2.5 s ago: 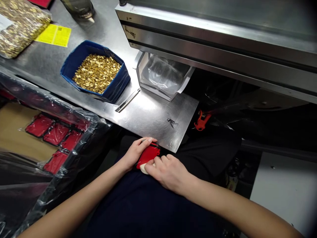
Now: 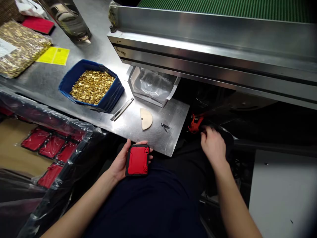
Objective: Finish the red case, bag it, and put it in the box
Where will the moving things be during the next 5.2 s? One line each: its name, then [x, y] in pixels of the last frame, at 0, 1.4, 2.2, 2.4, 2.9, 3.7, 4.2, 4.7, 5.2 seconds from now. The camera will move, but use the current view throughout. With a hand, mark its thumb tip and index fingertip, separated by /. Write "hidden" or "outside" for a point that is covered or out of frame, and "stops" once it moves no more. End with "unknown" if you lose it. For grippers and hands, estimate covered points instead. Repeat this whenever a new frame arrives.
red case with black trim: [138, 161] [144, 170] [153, 177] [150, 174] [138, 161] [150, 160] [173, 152] [175, 143] [175, 143]
orange air blow gun: [196, 123] [176, 182] [182, 170] [175, 165] [188, 124] [195, 122] stops
left hand: [132, 138]/[147, 143] [148, 176]/[149, 148] [146, 182]/[163, 153] [148, 181]/[160, 153] [135, 143]/[149, 145] [144, 145]/[152, 144] [158, 130]/[157, 123] [160, 81]/[157, 80] [160, 83]/[155, 92]
right hand: [203, 132]/[202, 127] [190, 190]/[191, 188] [192, 178]/[195, 180] [187, 171]/[188, 169] [192, 124]/[189, 119] [195, 133]/[190, 131] [172, 154]/[166, 151] [180, 153]/[178, 149] [188, 153]/[180, 155]

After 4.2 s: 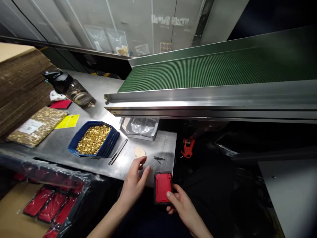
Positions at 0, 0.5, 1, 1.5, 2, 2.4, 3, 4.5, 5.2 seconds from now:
red case with black trim: [163, 188] [164, 177] [164, 177] [164, 177] [164, 177] [164, 177] [164, 177] [166, 191] [172, 184]
small clear plastic bag: hidden [144, 125] [145, 128] [178, 172] [171, 188] [177, 181] [169, 187] [152, 195] [166, 171]
left hand: [150, 167]/[149, 159] [149, 121]/[146, 120] [145, 128]/[144, 134] [162, 177]/[166, 176] [169, 181]/[166, 186] [162, 176]/[161, 169] [160, 177]/[154, 184] [151, 174]/[149, 183] [159, 184]/[162, 187]
right hand: [168, 190]/[166, 187] [178, 186]/[178, 181] [182, 185]/[177, 189] [172, 175]/[166, 176] [176, 187]/[174, 195] [176, 183]/[177, 188] [165, 192]/[176, 206] [174, 206]/[175, 201] [176, 198]/[178, 190]

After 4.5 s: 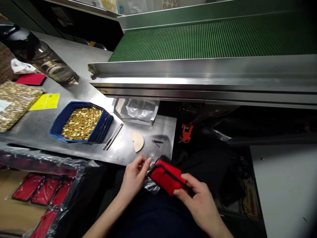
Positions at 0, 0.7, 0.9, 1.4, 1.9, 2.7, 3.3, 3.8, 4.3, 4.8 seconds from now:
red case with black trim: [167, 177] [172, 169] [169, 171] [162, 174] [162, 174] [160, 173] [160, 178] [154, 190] [159, 203] [161, 187]
small clear plastic bag: [152, 180] [166, 157] [164, 162] [159, 167] [158, 169] [160, 170] [161, 174] [160, 189] [158, 201] [159, 186]
left hand: [150, 160]/[147, 168] [159, 170]/[162, 172] [163, 173]/[168, 171] [152, 168]/[150, 170] [150, 172]/[146, 173] [157, 182]/[163, 180] [157, 183]/[163, 182] [158, 217]/[163, 166] [154, 174]/[175, 196] [163, 197]/[159, 165]
right hand: [175, 189]/[175, 184] [176, 181]/[177, 173] [172, 184]/[170, 175] [169, 170]/[172, 168] [174, 168]/[173, 172] [159, 182]/[156, 186] [166, 185]/[160, 167] [164, 182]/[165, 185] [173, 183]/[167, 184] [171, 197]/[171, 205]

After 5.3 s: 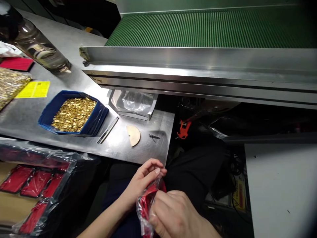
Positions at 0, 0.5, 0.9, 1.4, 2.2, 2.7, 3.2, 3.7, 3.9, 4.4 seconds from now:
red case with black trim: [150, 200] [158, 185] [152, 171] [163, 208] [161, 179] [158, 188] [154, 186] [156, 176] [152, 181] [134, 182]
small clear plastic bag: [150, 200] [159, 181] [152, 171] [163, 203] [163, 181] [158, 189] [156, 186] [156, 175] [152, 181] [134, 181]
left hand: [160, 168]/[163, 168] [151, 207]/[156, 157] [147, 186]/[152, 180] [159, 161]/[161, 169] [168, 191]/[157, 154] [150, 196]/[162, 165] [151, 193]/[156, 161] [159, 185]/[150, 161] [146, 199]/[149, 177] [138, 205]/[138, 180]
right hand: [151, 219]/[152, 222] [166, 175]/[167, 181] [167, 179]/[166, 186] [167, 201]/[168, 202] [167, 187]/[167, 193] [162, 199]/[161, 207] [156, 188]/[164, 188] [173, 189]/[167, 170] [169, 183]/[167, 161] [154, 174]/[155, 158]

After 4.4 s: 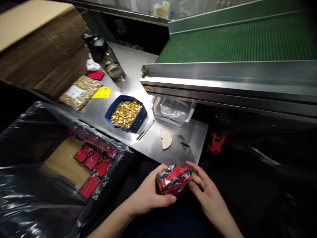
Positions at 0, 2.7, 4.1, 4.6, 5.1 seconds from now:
red case with black trim: [174, 180] [62, 146] hidden hidden hidden
small clear plastic bag: [174, 180] [62, 146] hidden hidden hidden
right hand: [189, 179]/[187, 163] [178, 165]/[176, 165] unknown

